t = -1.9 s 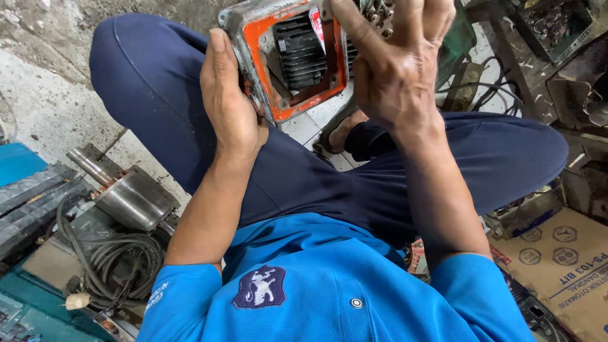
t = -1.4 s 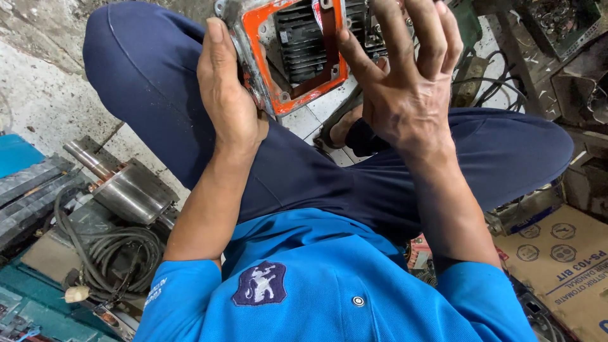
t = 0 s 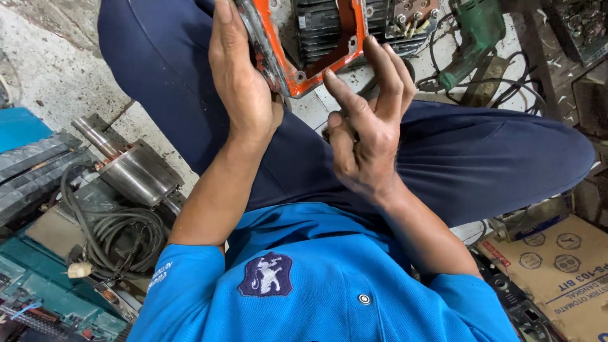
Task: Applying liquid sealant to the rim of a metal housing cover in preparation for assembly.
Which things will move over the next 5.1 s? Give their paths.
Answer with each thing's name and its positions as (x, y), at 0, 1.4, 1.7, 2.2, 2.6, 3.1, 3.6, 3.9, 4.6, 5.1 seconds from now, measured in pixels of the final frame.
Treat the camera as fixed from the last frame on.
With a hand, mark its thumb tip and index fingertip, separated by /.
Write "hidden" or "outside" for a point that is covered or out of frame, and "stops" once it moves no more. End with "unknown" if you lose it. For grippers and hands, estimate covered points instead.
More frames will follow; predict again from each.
square metal housing cover with orange rim: (302, 33) (301, 27) (299, 31) (304, 26) (307, 26) (306, 27) (308, 31) (312, 35) (311, 29) (321, 20)
left hand: (221, 20)/outside (222, 18)/(261, 2) (220, 17)/(262, 13) (225, 17)/(266, 32) (235, 18)/(270, 25) (250, 25)/(265, 38) (243, 20)/(267, 40) (249, 24)/(272, 35) (290, 45)/(285, 47) (322, 68)/(299, 56)
right hand: (330, 116)/(317, 80) (301, 119)/(286, 82) (306, 128)/(291, 94) (389, 53)/outside (380, 31)/outside (329, 32)/outside (526, 3)/outside outside (368, 26)/outside (417, 38)/outside

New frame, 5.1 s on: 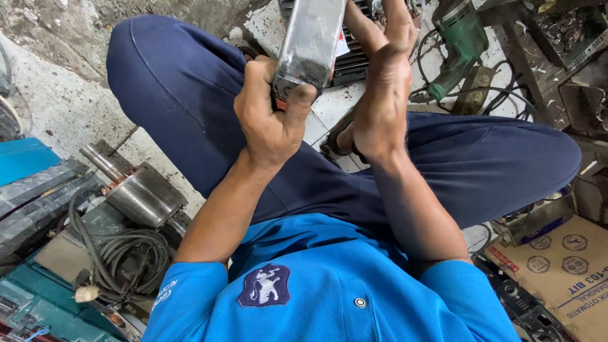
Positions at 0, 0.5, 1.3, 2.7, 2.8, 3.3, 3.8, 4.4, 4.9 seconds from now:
square metal housing cover with orange rim: (308, 46) (305, 45) (317, 70) (261, 59) (262, 58) (276, 52) (279, 58) stops
small red and white sealant tube: (341, 44) (341, 44) (341, 44) (338, 30) (338, 26) (349, 6) (297, 33) (299, 29) (305, 25)
left hand: (311, 88)/(290, 78) (341, 94)/(306, 81) (249, 43)/(279, 58) (175, 64)/(226, 59) (175, 67)/(229, 60) (198, 50)/(242, 47) (227, 59)/(245, 78) (231, 58)/(248, 72) (232, 59)/(249, 75)
right hand: (392, 59)/outside (511, 34)/outside (481, 45)/(349, 32) (324, 19)/(342, 15) (328, 22)/(340, 15) (356, 11)/outside (306, 32)/(319, 31) (314, 29)/(323, 26) (323, 28)/(332, 31)

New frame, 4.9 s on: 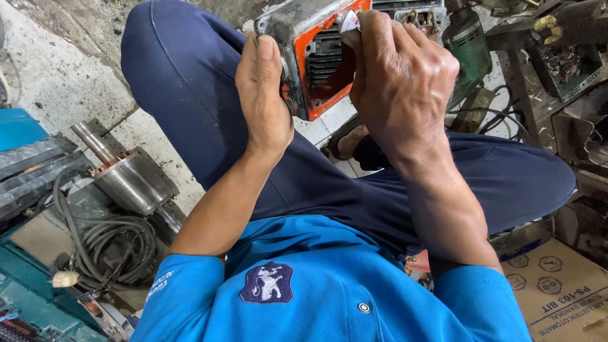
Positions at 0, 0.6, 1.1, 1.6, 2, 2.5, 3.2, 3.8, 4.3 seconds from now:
square metal housing cover with orange rim: (314, 52) (314, 50) (320, 51) (307, 47) (312, 52) (310, 56) (320, 66) (319, 58) (313, 51)
small red and white sealant tube: (351, 23) (355, 18) (373, 3) (393, 34) (368, 26) (340, 128) (340, 128) (340, 128) hidden
left hand: (266, 48)/(278, 67) (275, 54)/(286, 66) (291, 59)/(293, 71) (233, 36)/(281, 46) (236, 41)/(279, 51) (238, 43)/(283, 55) (249, 48)/(280, 43) (263, 46)/(288, 63) (266, 44)/(292, 53)
right hand: (357, 29)/(367, 33) (358, 25)/(374, 34) (377, 9)/(390, 5) (395, 18)/(402, 14) (373, 33)/outside (407, 15)/(410, 0) (421, 48)/(424, 51) (359, 61)/(365, 14) (312, 81)/(360, 11)

